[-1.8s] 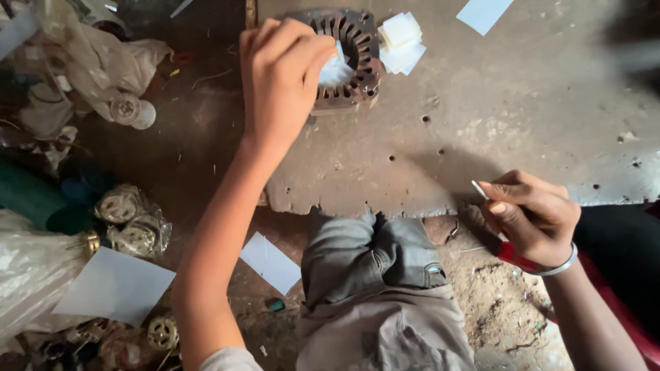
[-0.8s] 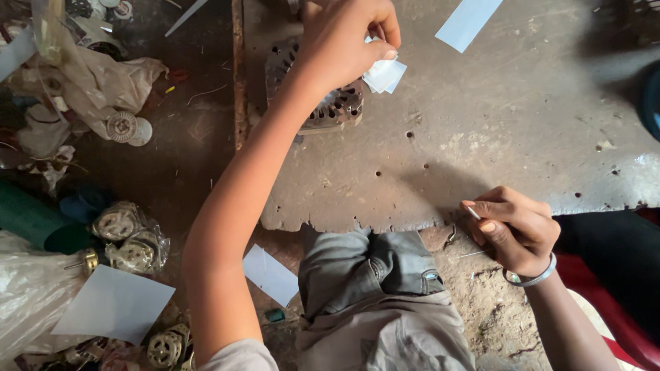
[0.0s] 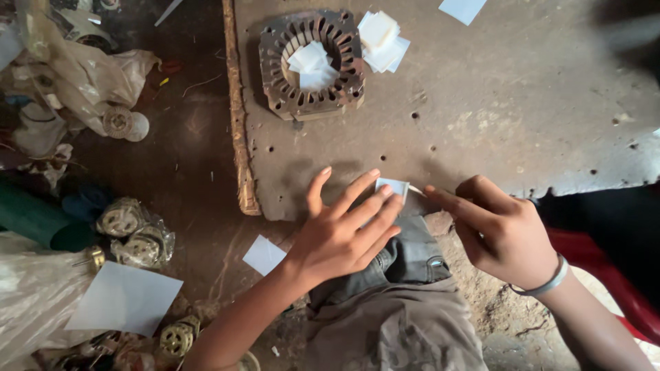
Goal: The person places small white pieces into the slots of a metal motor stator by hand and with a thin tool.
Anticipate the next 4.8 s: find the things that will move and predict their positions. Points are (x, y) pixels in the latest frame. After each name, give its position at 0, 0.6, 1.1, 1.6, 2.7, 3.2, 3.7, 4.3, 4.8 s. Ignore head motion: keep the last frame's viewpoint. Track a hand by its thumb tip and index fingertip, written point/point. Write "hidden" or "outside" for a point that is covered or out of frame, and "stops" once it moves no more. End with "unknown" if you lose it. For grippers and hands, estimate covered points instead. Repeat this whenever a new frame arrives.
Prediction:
thin flat metal tool: (417, 191) (412, 193) (413, 192) (414, 191) hidden (467, 178) stops
small white insulation piece: (392, 190) (391, 199) (392, 188) (393, 192) (387, 194) (322, 70) hidden hidden hidden
small white insulation piece: hidden hidden hidden hidden hidden hidden hidden (396, 42) (406, 115)
left hand: (393, 227)/(399, 203) (396, 231)/(402, 208) (398, 211)/(397, 198) (394, 225)/(400, 203) (393, 227)/(395, 201) (319, 59)/(321, 54) (388, 41)/(376, 32) (388, 49)/(389, 30) (389, 121)/(400, 116)
right hand: (462, 216)/(435, 188) (464, 234)/(424, 194) (452, 249)/(420, 233) (470, 228)/(428, 192) (462, 232)/(422, 210) (483, 193)/(469, 177) (486, 198)/(471, 181) (484, 193)/(470, 177) (485, 192)/(472, 178)

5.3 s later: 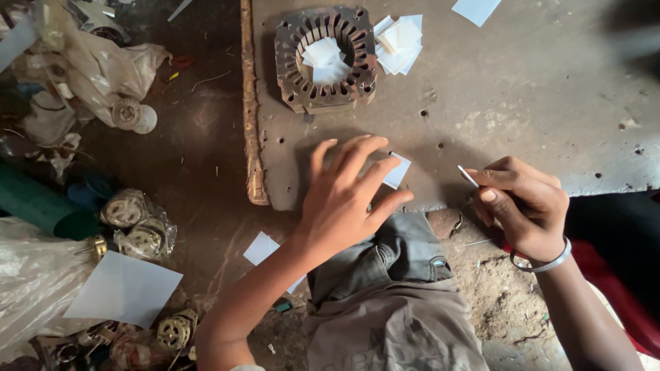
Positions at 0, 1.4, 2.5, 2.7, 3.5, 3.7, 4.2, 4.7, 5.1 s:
thin flat metal tool: (468, 176) hidden (419, 180) (417, 193) (481, 161) (482, 164) (481, 166) (483, 164) (451, 178)
small white insulation piece: (396, 170) (394, 176) (401, 181) (395, 177) (340, 61) hidden hidden hidden hidden
small white insulation piece: hidden hidden hidden hidden hidden hidden (412, 53) (414, 125) (390, 177)
left hand: (397, 195)/(395, 171) (404, 200)/(406, 183) (392, 216)/(404, 191) (406, 214)/(410, 177) (339, 48)/(341, 44) (335, 44)/(345, 36) (418, 61)/(406, 44) (407, 133)/(408, 137) (382, 196)/(399, 185)
right hand: (483, 191)/(471, 178) (455, 229)/(421, 208) (469, 218)/(431, 181) (463, 214)/(430, 189) (500, 177)/(486, 161) (502, 179)/(486, 164) (501, 180)/(486, 166) (502, 178)/(488, 162) (479, 191)/(466, 174)

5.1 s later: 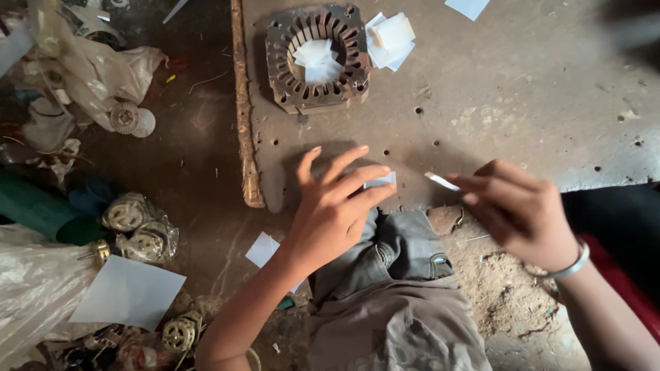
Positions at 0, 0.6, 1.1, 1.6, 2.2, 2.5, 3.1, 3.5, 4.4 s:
thin flat metal tool: (443, 182) (405, 195) (406, 207) (422, 220) (418, 192) (411, 180) (472, 173) (481, 180) (488, 187)
small white insulation piece: (382, 182) (385, 191) (382, 192) (396, 183) (399, 183) (389, 182) (351, 112) (323, 61) hidden
left hand: (374, 202)/(390, 190) (381, 223)/(393, 202) (394, 212)/(396, 186) (388, 194)/(396, 180) (391, 217)/(405, 193) (397, 213)/(403, 187) (389, 204)/(396, 203) (310, 45)/(324, 43) (401, 82)/(407, 69)
right hand: (473, 195)/(458, 177) (458, 224)/(414, 190) (453, 226)/(416, 207) (465, 239)/(432, 217) (471, 223)/(428, 188) (455, 215)/(423, 182) (484, 199)/(470, 192) (495, 195)/(484, 178) (501, 200)/(489, 182)

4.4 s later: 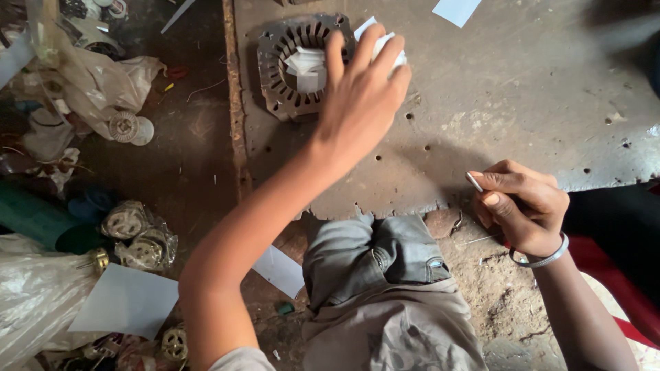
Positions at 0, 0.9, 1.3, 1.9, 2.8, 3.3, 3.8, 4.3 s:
thin flat metal tool: (474, 183) (405, 183) (405, 180) (411, 239) (411, 183) (418, 209) (463, 177) (465, 180)
small white insulation piece: (386, 49) (391, 179) (386, 181) (394, 180) (392, 184) (386, 192) (323, 67) hidden
small white insulation piece: hidden (400, 76) (400, 76) (400, 76) (400, 76) (400, 76) (400, 76) (414, 92)
left hand: (391, 83)/(396, 71) (387, 209)/(398, 188) (381, 201)/(394, 186) (385, 191)/(393, 182) (389, 216)/(396, 192) (391, 217)/(396, 192) (303, 59)/(318, 49) (409, 131)/(409, 95)
right hand: (487, 195)/(476, 178) (457, 214)/(416, 178) (454, 219)/(416, 181) (458, 251)/(422, 232) (460, 223)/(422, 186) (468, 217)/(431, 200) (478, 188)/(468, 171) (477, 189)/(470, 171)

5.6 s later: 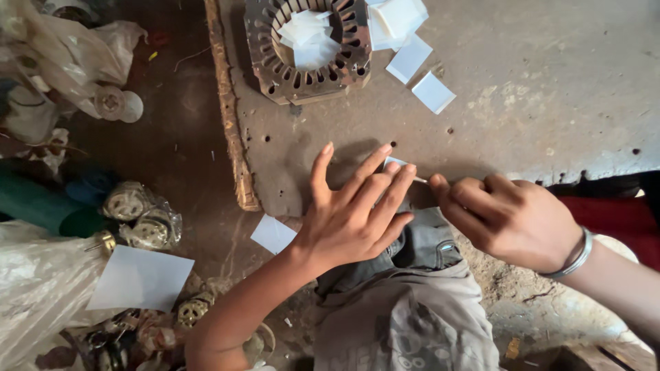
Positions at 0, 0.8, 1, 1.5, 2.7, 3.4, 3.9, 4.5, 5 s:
thin flat metal tool: (421, 180) (438, 182) (422, 169) (424, 178) (496, 168) (422, 172) (422, 178) (455, 174) (437, 183)
small white insulation piece: (433, 93) (433, 93) (433, 93) (433, 93) (433, 95) (400, 162) (403, 157) (418, 168) (420, 174)
left hand: (408, 211)/(410, 169) (388, 192)/(408, 176) (395, 204)/(413, 179) (404, 205)/(414, 172) (425, 149)/(420, 102) (412, 204)/(409, 175) (412, 193)/(413, 159) (407, 185)/(419, 168) (408, 218)/(424, 190)
right hand: (471, 205)/(435, 175) (488, 210)/(453, 181) (477, 203)/(436, 165) (472, 205)/(436, 175) (511, 183)/(498, 166) (480, 210)/(438, 163) (475, 201)/(437, 171) (503, 205)/(474, 173) (498, 216)/(454, 180)

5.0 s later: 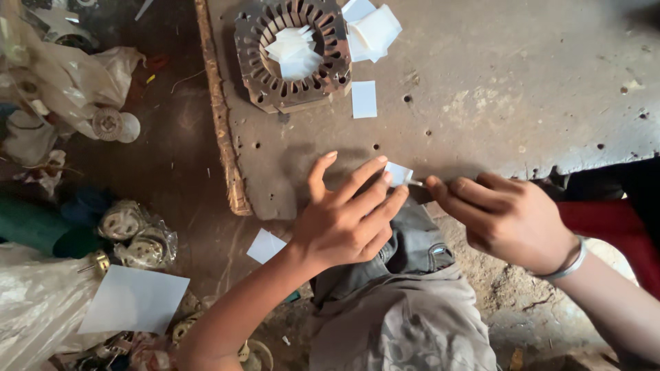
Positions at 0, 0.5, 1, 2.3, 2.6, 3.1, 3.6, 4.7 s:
thin flat metal tool: (417, 183) (415, 197) (464, 148) (468, 148) (442, 160) (414, 173) (408, 176) (414, 177)
small white insulation piece: (398, 174) (398, 174) (303, 46) hidden hidden hidden hidden hidden
small white insulation piece: (364, 99) (364, 99) (364, 99) (375, 139) (388, 157) (391, 166) hidden (390, 169)
left hand: (390, 218)/(403, 189) (401, 212)/(405, 175) (296, 53)/(306, 40) (398, 165)/(379, 143) (370, 179)/(393, 165) (396, 201)/(398, 174) (404, 191)/(401, 159) (386, 203)/(398, 182)
right hand: (476, 212)/(431, 179) (477, 214)/(427, 193) (485, 165)/(476, 150) (488, 163)/(481, 147) (477, 176)/(458, 152) (472, 205)/(425, 166) (459, 198)/(419, 177) (474, 202)/(426, 171)

